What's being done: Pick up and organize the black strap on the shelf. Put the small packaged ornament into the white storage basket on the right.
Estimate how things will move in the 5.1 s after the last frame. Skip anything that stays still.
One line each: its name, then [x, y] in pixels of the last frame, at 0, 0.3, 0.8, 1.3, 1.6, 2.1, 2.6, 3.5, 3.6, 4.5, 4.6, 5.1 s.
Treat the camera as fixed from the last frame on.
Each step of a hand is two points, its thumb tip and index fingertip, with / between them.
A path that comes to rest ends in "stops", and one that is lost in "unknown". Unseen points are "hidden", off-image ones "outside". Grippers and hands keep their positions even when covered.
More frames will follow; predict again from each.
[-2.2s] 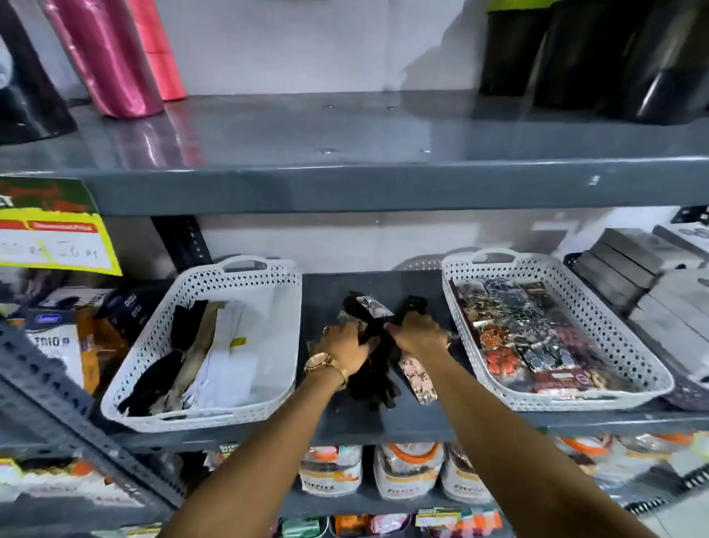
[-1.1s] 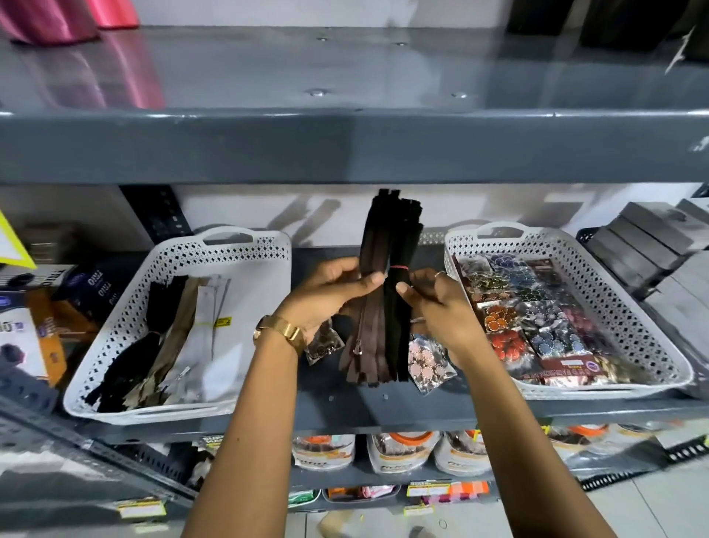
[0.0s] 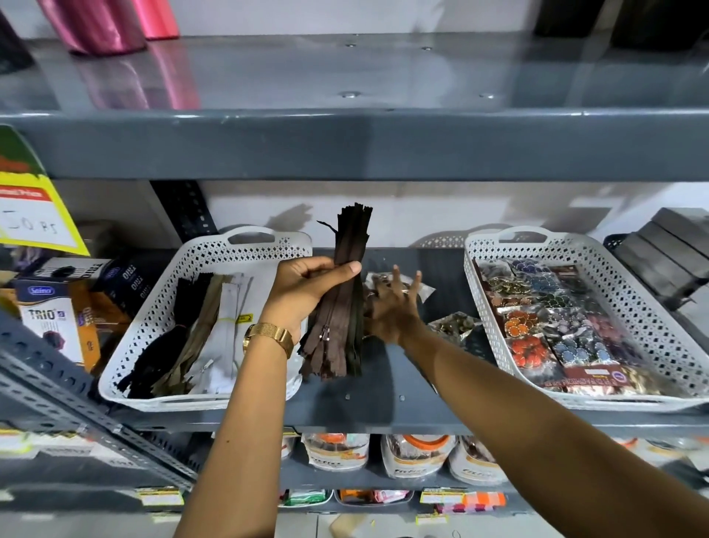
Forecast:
brown zipper bundle: [337, 297] [348, 307] [355, 310] [350, 320] [343, 328] [337, 313] [334, 332] stops
black zipper bundle: [356, 302] [367, 311] [378, 315] [373, 322] [369, 327] [372, 335] [370, 327] stops
packet of pink buttons: [451, 365] [451, 365] [451, 365] [451, 365] [451, 365] [451, 365] [468, 343] [475, 335] [470, 338] [618, 335] [612, 347] [603, 351]
packet of brown buttons: [384, 329] [398, 327] [408, 327] [407, 319] [408, 316] [408, 316] [432, 330] [416, 344] [418, 343] [558, 334] [557, 345] [540, 356]
packet of dark gold-rimmed buttons: [382, 284] [424, 293] [425, 297] [417, 293] [429, 299] [429, 299] [429, 299] [429, 299] [429, 299] [429, 299] [429, 299] [462, 308]
left hand: [358, 267]/[354, 270] [370, 275]/[361, 281] [377, 278]/[370, 287] [371, 282]/[363, 296] [352, 303]/[342, 305] [347, 347]/[343, 339] [430, 361]/[426, 283] [418, 346]/[408, 310] [414, 345]/[405, 319] [535, 327]/[540, 318] [530, 327]/[537, 313] [447, 302]/[436, 290]
right hand: [354, 318]/[363, 285] [392, 321]/[409, 291] [398, 348]/[426, 297] [409, 317]/[427, 284] [358, 338]/[360, 328] [382, 353]/[371, 327] [436, 377]/[453, 350] [469, 375]/[468, 345] [463, 377]/[467, 344] [612, 353]/[607, 323] [603, 355]/[600, 332] [506, 313]/[496, 302]

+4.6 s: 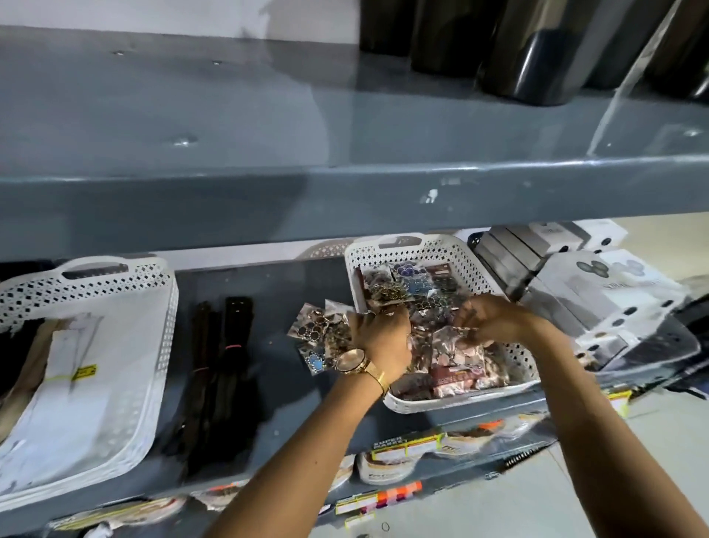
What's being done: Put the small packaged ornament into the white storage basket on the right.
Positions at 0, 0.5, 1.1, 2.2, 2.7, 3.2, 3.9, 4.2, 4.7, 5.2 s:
packet of brown buttons: [417, 353] [404, 365] stops
packet of dark gold-rimmed buttons: [309, 325] [334, 326] [292, 332] [407, 323] [397, 331] stops
packet of olive-gold buttons: [338, 336] [338, 336] [333, 332] [446, 312] [436, 315] stops
packet of blue buttons: [315, 359] [315, 359] [315, 359] [315, 359] [315, 359] [309, 373] [315, 299] [395, 267] [393, 295] [389, 298]
clear packet of metallic buttons: [339, 313] [339, 313] [339, 313] [339, 313] [339, 313] [320, 326] [363, 264] [423, 265] [418, 279] [422, 289]
left hand: [395, 337]/[403, 321] [323, 319]/[314, 306] [282, 336]/[282, 332] [390, 312]/[402, 300] [336, 306]/[332, 288] [309, 369]/[298, 348] [319, 303]/[310, 291] [397, 272]/[381, 256] [390, 297]/[384, 284] [271, 302]/[262, 284]
right hand: [458, 354]/[456, 332] [367, 330]/[360, 318] [322, 346]/[332, 315] [439, 305]/[444, 299] [413, 280]/[429, 278] [324, 320]/[329, 301] [382, 254]/[385, 246] [438, 261]/[436, 257] [437, 280]/[437, 284] [306, 291]/[304, 293]

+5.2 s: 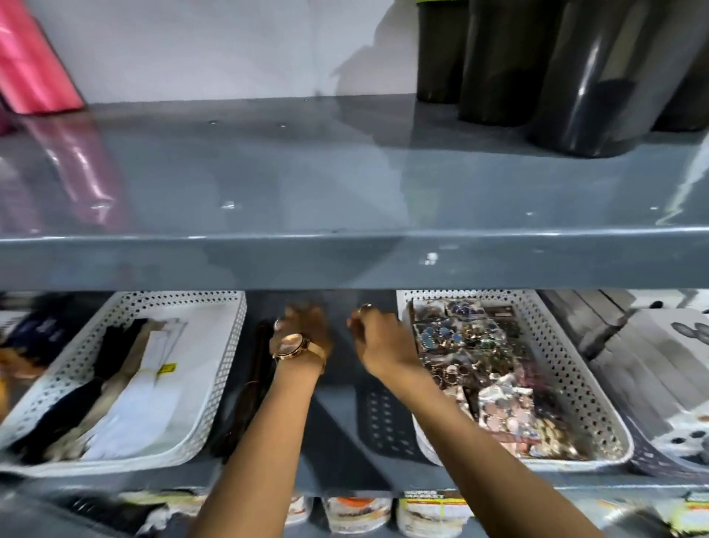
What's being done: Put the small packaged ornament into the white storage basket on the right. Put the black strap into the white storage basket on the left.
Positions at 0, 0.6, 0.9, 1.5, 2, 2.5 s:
brown zipper bundle: [250, 386] [267, 375] [262, 361] [147, 372] [173, 372] [176, 385]
black zipper bundle: [280, 387] [284, 389] [297, 380] [176, 376] [203, 360] [207, 368]
left hand: [321, 327]/[316, 310] [262, 372]/[263, 368] [265, 359]/[261, 320] [148, 360]/[176, 335] [172, 367]/[185, 349] [167, 374]/[179, 344]
right hand: [352, 322]/[351, 323] [284, 371]/[302, 365] [295, 352]/[309, 357] [173, 374]/[176, 350] [198, 402]/[205, 363] [201, 406]/[204, 367]

